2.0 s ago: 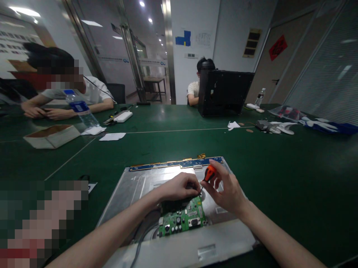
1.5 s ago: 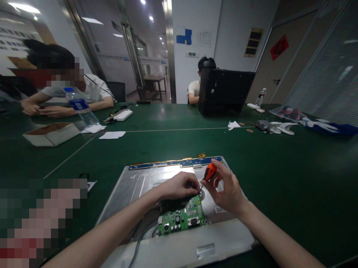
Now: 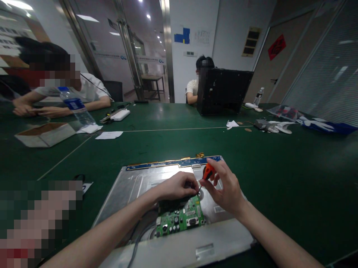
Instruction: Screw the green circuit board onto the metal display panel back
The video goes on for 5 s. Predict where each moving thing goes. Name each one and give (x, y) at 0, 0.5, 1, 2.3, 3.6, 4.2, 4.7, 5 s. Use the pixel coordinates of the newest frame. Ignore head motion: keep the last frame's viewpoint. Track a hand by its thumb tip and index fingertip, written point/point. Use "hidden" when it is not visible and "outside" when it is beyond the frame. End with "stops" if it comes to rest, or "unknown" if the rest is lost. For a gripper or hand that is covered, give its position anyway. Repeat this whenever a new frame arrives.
right hand: (204, 179)/(207, 162) (204, 182)/(212, 164) (208, 179)/(210, 161) (198, 170)/(200, 167) (205, 185)/(193, 175) (201, 174)/(200, 169) (200, 173)/(203, 171) (204, 180)/(201, 171)

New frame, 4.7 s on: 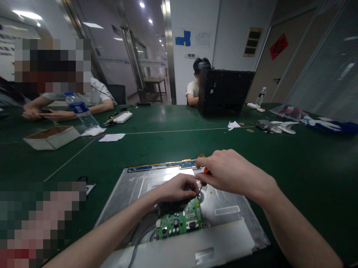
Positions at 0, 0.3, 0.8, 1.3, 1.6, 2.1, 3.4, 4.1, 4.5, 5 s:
right hand: (199, 176)/(202, 173) (203, 182)/(200, 173) (205, 182)/(200, 174) (203, 178)/(201, 173) (196, 180)/(200, 172) (203, 185)/(200, 175) (196, 178)/(201, 172) (198, 173)/(202, 173) (196, 177)/(200, 172) (198, 183)/(200, 173)

